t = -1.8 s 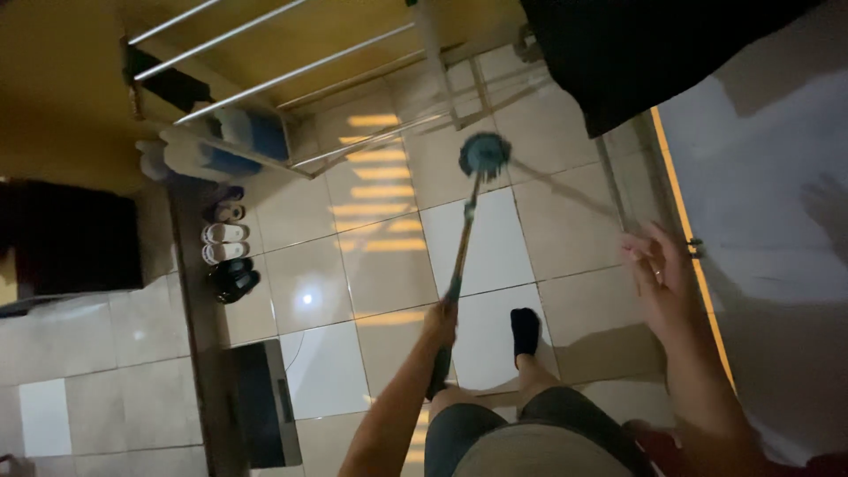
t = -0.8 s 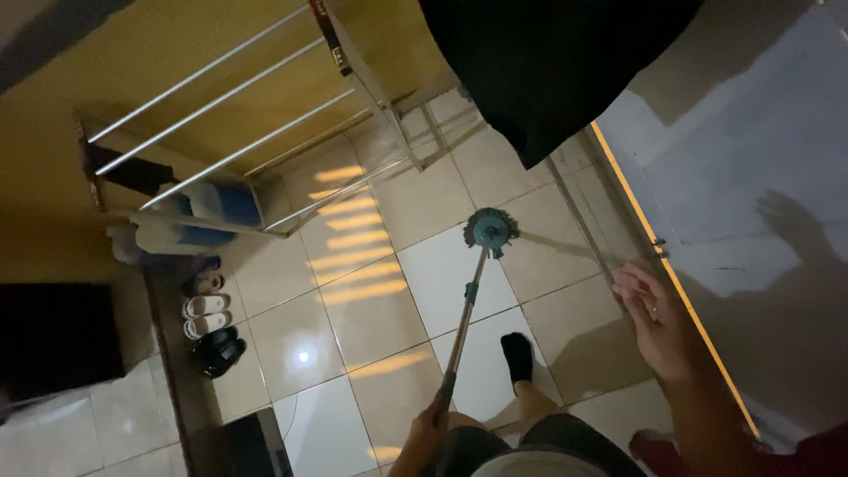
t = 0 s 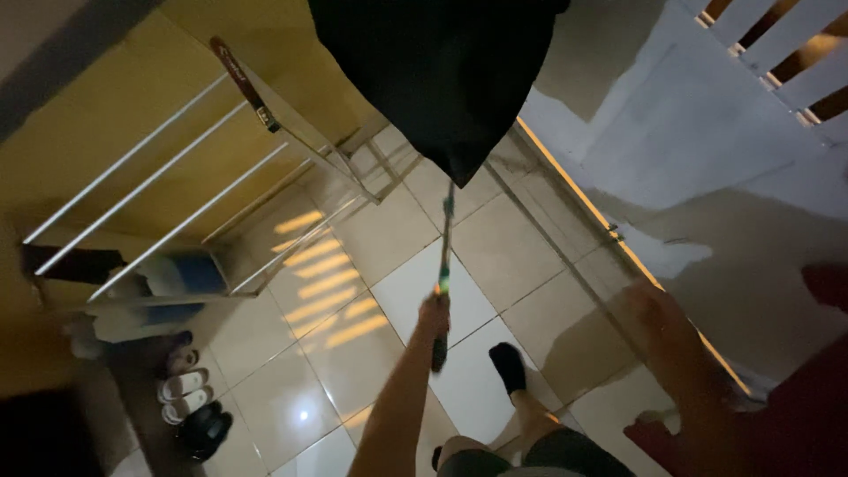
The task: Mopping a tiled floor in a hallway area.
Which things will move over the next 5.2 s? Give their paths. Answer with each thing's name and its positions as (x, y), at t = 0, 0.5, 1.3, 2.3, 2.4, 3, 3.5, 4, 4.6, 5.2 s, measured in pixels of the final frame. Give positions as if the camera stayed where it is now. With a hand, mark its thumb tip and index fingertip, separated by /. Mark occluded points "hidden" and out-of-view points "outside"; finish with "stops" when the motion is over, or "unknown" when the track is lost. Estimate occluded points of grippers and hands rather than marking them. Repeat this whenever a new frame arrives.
teal spin mop with metal handle: (447, 232) (479, 277) (505, 327) (508, 392) (515, 389) (587, 371) (597, 409) (523, 330) (571, 429) (481, 356)
left hand: (447, 316)/(444, 311) (469, 358)/(470, 363) (462, 408)/(460, 382) (498, 457)/(484, 434) outside/(486, 451) outside outside outside outside outside
right hand: (643, 306)/(632, 293) (633, 301)/(623, 289) (602, 361)/(598, 349) (501, 463)/(501, 457) (511, 456)/(512, 447) (647, 470)/(651, 441) outside (573, 424)/(573, 383) outside (533, 425)/(525, 379)

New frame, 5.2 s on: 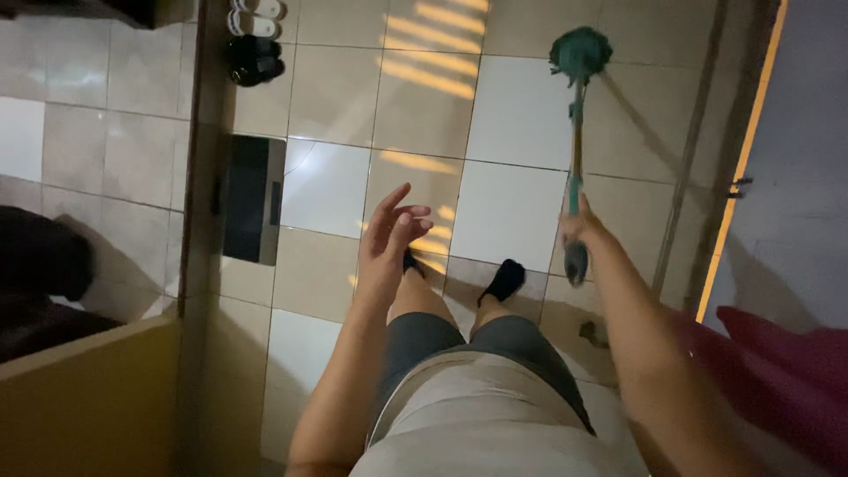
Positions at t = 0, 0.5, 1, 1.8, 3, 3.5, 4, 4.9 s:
teal spin mop with metal handle: (576, 138) (530, 224) (486, 112) (436, 109) (393, 85) (360, 208) (320, 81) (271, 98)
left hand: (407, 214)/(408, 186) (346, 216)/(341, 242) (261, 236)/(260, 263) (199, 194)/(198, 220) (176, 109)/(170, 137) (109, 98)/(106, 123) (67, 113)/(66, 139) (65, 118)/(62, 144)
right hand: (565, 220)/(587, 188) (543, 316)/(557, 286) (483, 187)/(502, 158) (440, 185)/(462, 159) (393, 169)/(414, 142) (350, 315)/(370, 294) (319, 154)/(340, 128) (279, 175)/(297, 150)

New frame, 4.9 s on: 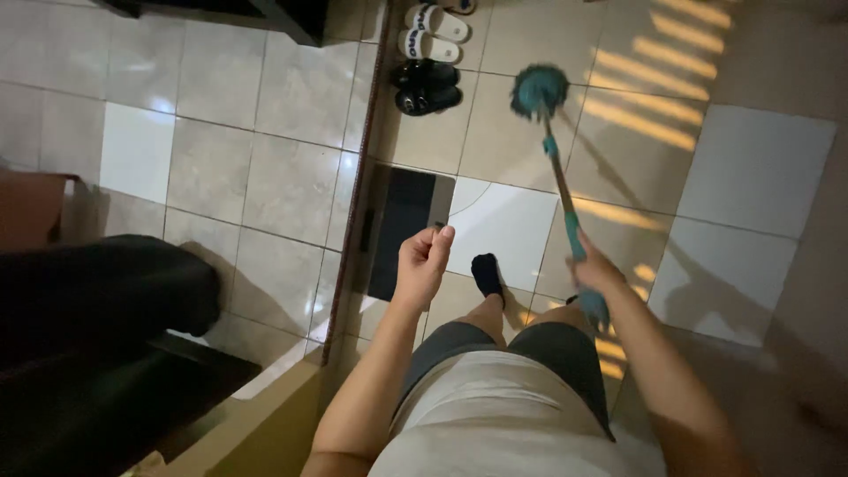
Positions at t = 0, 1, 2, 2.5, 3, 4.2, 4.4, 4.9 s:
teal spin mop with metal handle: (556, 170) (456, 299) (460, 351) (467, 404) (520, 326) (593, 409) outside (628, 336)
left hand: (448, 230)/(438, 260) (428, 409)/(419, 390) (438, 429)/(437, 417) outside/(426, 472) (492, 392)/(491, 372) outside/(552, 474) outside (600, 402)/(593, 387)
right hand: (566, 263)/(578, 230) (476, 347)/(468, 340) outside outside outside outside outside outside

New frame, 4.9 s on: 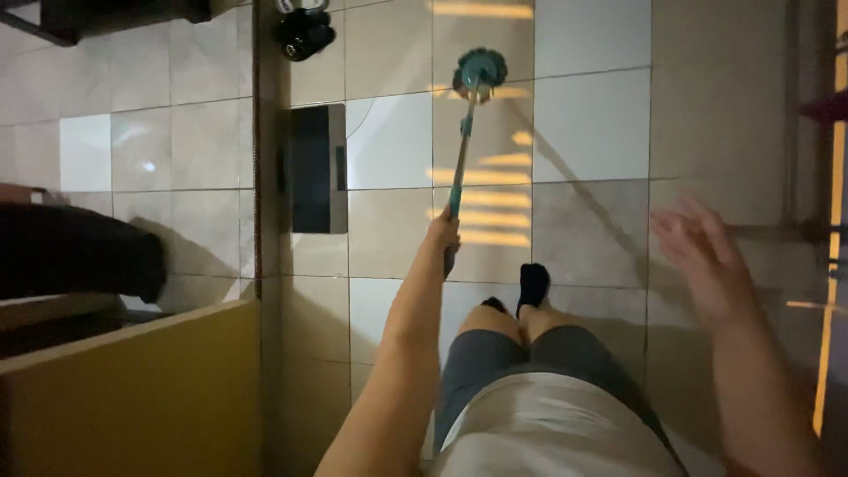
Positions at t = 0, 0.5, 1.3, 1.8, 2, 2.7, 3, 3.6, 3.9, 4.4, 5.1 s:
teal spin mop with metal handle: (464, 148) (453, 275) (533, 129) (551, 269) (575, 196) (591, 243) (613, 209) (646, 195) (641, 235) (723, 104) (718, 168)
left hand: (460, 221)/(456, 213) (423, 375)/(422, 355) (526, 209)/(521, 208) (529, 381)/(518, 365) (559, 287)/(550, 277) (561, 348)/(549, 332) (581, 299)/(574, 287) (606, 288)/(599, 275) (597, 326)/(588, 307) (672, 183)/(658, 189) (647, 237)/(642, 223)
right hand: (675, 225)/(687, 197) (681, 248)/(695, 222) outside/(846, 176) outside outside outside outside outside outside outside outside

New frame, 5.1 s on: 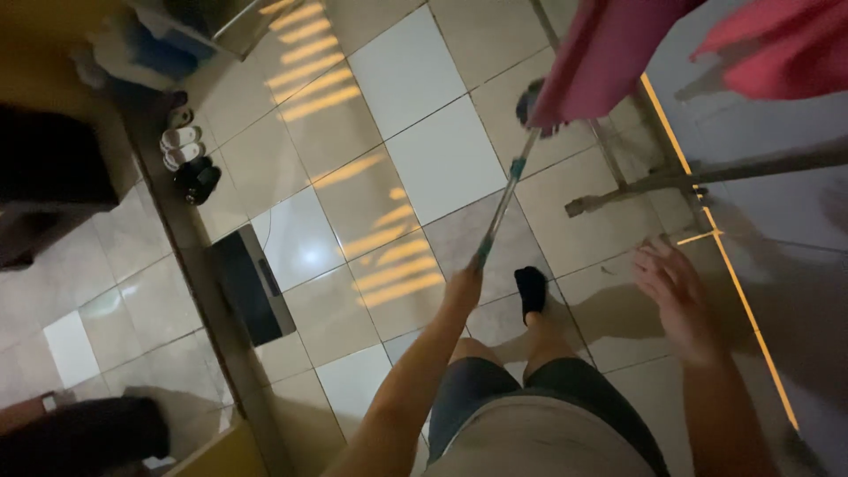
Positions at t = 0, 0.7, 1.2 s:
teal spin mop with metal handle: (510, 189) (500, 242) (381, 334)
left hand: (479, 269)/(476, 256) (431, 307)/(434, 282) (307, 405)/(313, 380)
right hand: (653, 264)/(653, 239) (616, 314)/(615, 289) (520, 431)/(540, 400)

